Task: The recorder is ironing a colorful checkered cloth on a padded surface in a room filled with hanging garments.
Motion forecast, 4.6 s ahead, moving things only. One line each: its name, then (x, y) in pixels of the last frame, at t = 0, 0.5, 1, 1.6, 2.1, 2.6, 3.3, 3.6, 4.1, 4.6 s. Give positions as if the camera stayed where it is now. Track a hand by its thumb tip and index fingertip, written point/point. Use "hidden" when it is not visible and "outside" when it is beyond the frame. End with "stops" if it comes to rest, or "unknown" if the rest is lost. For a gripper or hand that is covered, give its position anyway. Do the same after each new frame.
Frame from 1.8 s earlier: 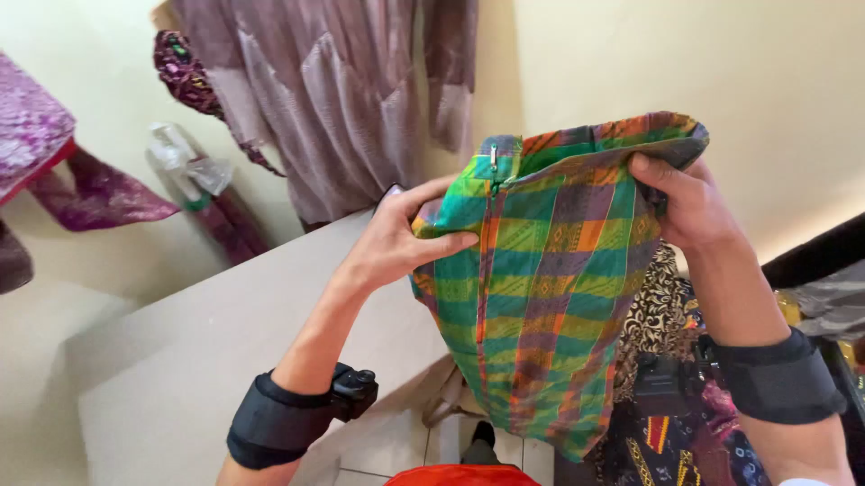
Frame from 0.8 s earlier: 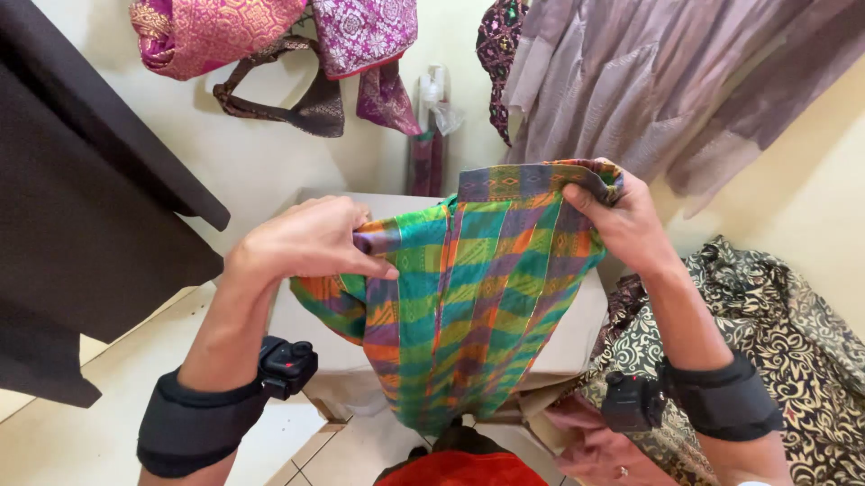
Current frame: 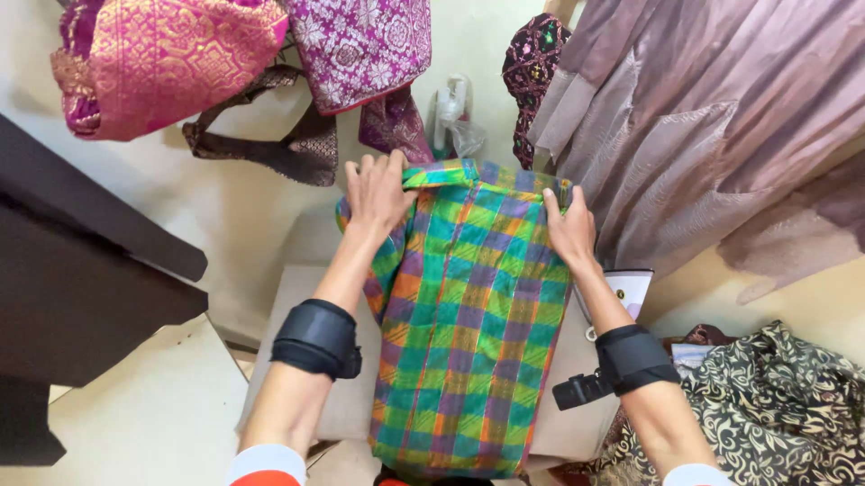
green, orange and purple checkered skirt: (466, 317) (458, 339) (464, 335) (450, 355) (446, 344) (446, 328) (445, 348) (438, 355) (382, 320) (383, 390)
left hand: (417, 190)/(404, 165) (388, 293)/(378, 282) (409, 372)/(421, 371) (392, 363)/(373, 358) (384, 396)/(384, 386) (373, 342)/(367, 343) (396, 388)/(397, 389) (380, 335)/(380, 339) (320, 319)/(317, 283) (342, 342)/(352, 314)
right hand: (547, 191)/(564, 193) (518, 305)/(543, 283) (515, 377)/(524, 376) (512, 396)/(536, 369) (415, 284)/(398, 265) (385, 276)/(368, 269) (417, 256)/(409, 242) (463, 221)/(460, 207) (629, 231)/(640, 241) (572, 354)/(591, 292)

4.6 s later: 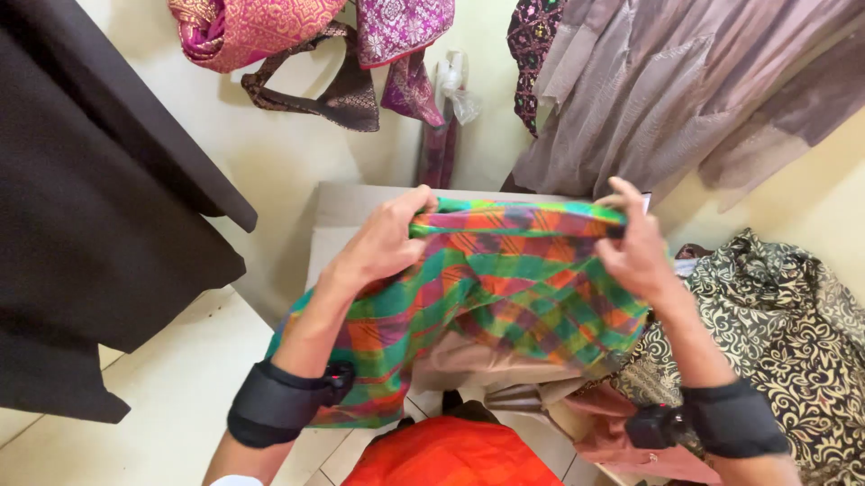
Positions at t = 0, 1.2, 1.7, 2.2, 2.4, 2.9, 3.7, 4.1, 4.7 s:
green, orange and purple checkered skirt: (453, 283) (442, 312) (447, 292) (442, 273) (440, 282) (438, 279) (423, 271) (419, 264) (411, 260)
left hand: (422, 237)/(429, 211) (391, 272)/(379, 257) (382, 211)/(379, 203) (371, 194)/(365, 191) (383, 212)/(364, 190) (341, 219)/(307, 212) (303, 190)/(301, 197) (340, 242)/(317, 229) (390, 382)/(380, 347)
right hand: (601, 237)/(613, 181) (589, 277)/(595, 284) (549, 208)/(564, 206) (522, 181)/(525, 186) (508, 206)/(517, 195) (405, 202)/(399, 185) (363, 209)/(363, 199) (358, 225)/(348, 199) (401, 357)/(396, 342)

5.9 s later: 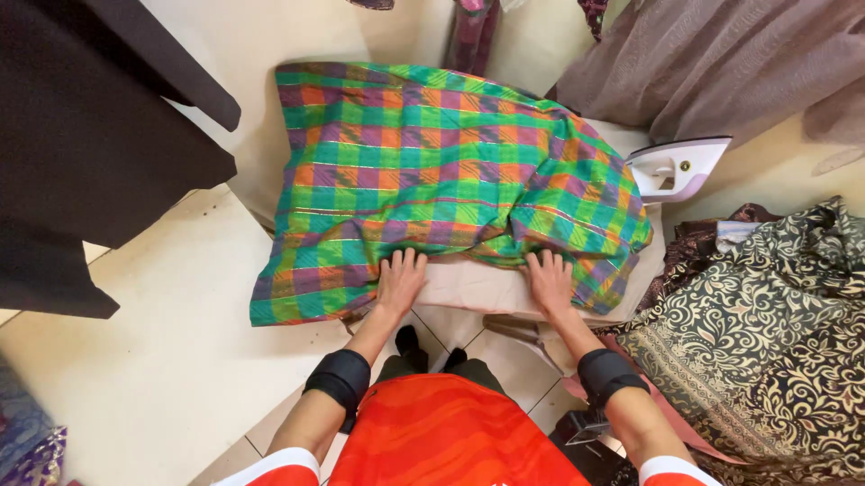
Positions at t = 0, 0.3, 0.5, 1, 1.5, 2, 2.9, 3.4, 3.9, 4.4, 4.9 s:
green, orange and purple checkered skirt: (446, 182) (445, 184) (447, 193) (467, 204) (455, 209) (487, 206) (470, 197) (482, 195) (490, 188) (476, 194) (493, 186)
white and lilac iron: (676, 169) (676, 169) (676, 169) (676, 169) (676, 169) (694, 174) (696, 146) stops
left hand: (418, 269)/(418, 263) (392, 269)/(401, 257) (379, 278)/(394, 262) (502, 317)/(499, 304) (535, 316)/(546, 299) (616, 258)/(611, 256) (605, 205)/(610, 186) (617, 197)/(600, 186) (653, 182)/(636, 167) (620, 187)/(606, 181) (639, 168)/(642, 158)
right hand: (521, 268)/(530, 253) (559, 273)/(555, 259) (594, 292)/(585, 276) (626, 282)/(643, 267) (626, 290)/(638, 278) (674, 196)/(694, 198) (664, 188)/(680, 190) (651, 206)/(640, 216) (654, 203)/(641, 201) (657, 199)/(660, 191) (656, 200)/(673, 191)

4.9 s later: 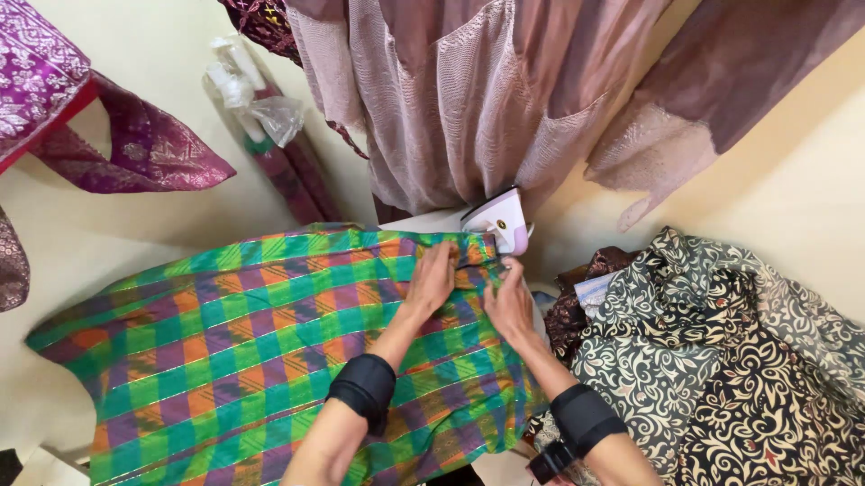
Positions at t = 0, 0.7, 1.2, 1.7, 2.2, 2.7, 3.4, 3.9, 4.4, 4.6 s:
green, orange and purple checkered skirt: (297, 358) (294, 359) (291, 352) (297, 342) (304, 338) (309, 360) (296, 350) stops
white and lilac iron: (497, 223) (497, 223) (499, 206) (543, 209) (497, 222) (490, 226) (435, 284) (429, 253) (458, 293) (455, 264)
left hand: (453, 262)/(453, 249) (458, 285)/(452, 252) (459, 250)/(450, 238) (467, 233)/(462, 206) (500, 373)/(488, 347) (512, 402)/(515, 384) (386, 354)/(350, 316) (382, 370)/(350, 324) stops
right hand: (488, 282)/(503, 264) (490, 250)/(522, 237) (500, 217)/(512, 220) (541, 223)/(544, 219) (497, 236)/(509, 235) (491, 241)/(507, 238) (418, 268)/(441, 261) (413, 234)/(434, 226) (446, 274)/(462, 250) (444, 240)/(461, 219)

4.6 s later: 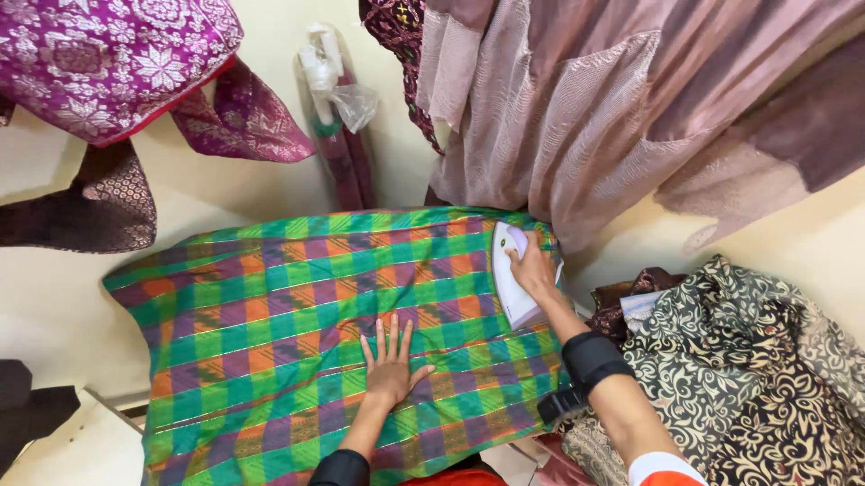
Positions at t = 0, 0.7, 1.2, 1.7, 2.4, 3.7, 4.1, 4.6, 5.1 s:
white and lilac iron: (514, 274) (532, 315) (525, 272) (544, 322) (540, 289) (542, 324) (540, 294) (553, 331) (556, 315)
left hand: (434, 368)/(407, 320) (451, 350)/(428, 307) (489, 349)/(479, 307) (492, 328)/(485, 289) (489, 330)/(483, 287) (485, 339)/(480, 291) (486, 338)/(480, 291) (487, 339)/(480, 293) (522, 418)/(509, 350)
right hand: (507, 250)/(525, 231) (524, 295)/(543, 274) (518, 247)/(536, 227) (538, 302)/(550, 273) (533, 267)/(546, 240) (534, 305)/(546, 275) (533, 271)/(546, 242) (546, 310)/(559, 279) (548, 291)/(565, 260)

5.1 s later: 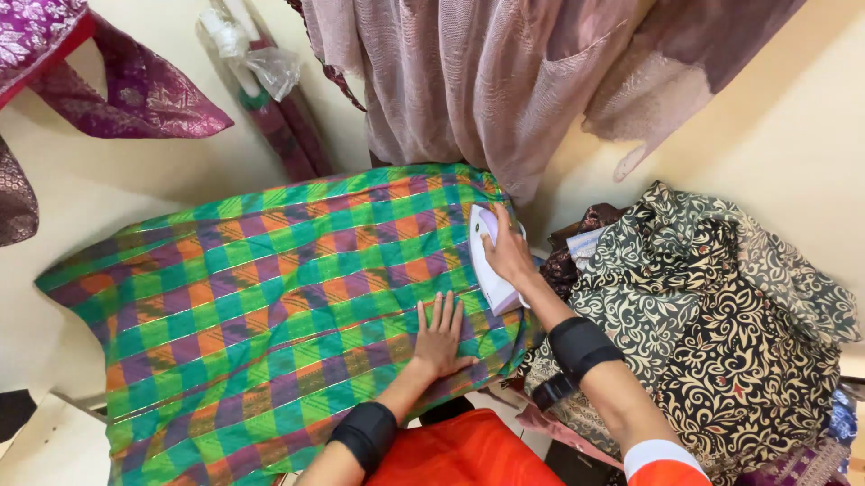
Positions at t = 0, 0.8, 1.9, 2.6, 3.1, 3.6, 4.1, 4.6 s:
white and lilac iron: (493, 258) (492, 289) (484, 270) (488, 307) (463, 242) (476, 300) (449, 224) (455, 266)
left hand: (477, 364)/(457, 300) (470, 363)/(450, 296) (458, 374)/(447, 295) (444, 336)/(421, 275) (437, 341)/(419, 278) (424, 301)/(406, 254) (423, 305)/(405, 255) (420, 305)/(395, 252)
right hand: (485, 236)/(497, 201) (487, 272)/(492, 238) (481, 254)/(487, 222) (484, 293)/(485, 256) (457, 220)/(461, 188) (471, 288)/(471, 250) (445, 205)/(447, 172) (452, 251)/(452, 216)

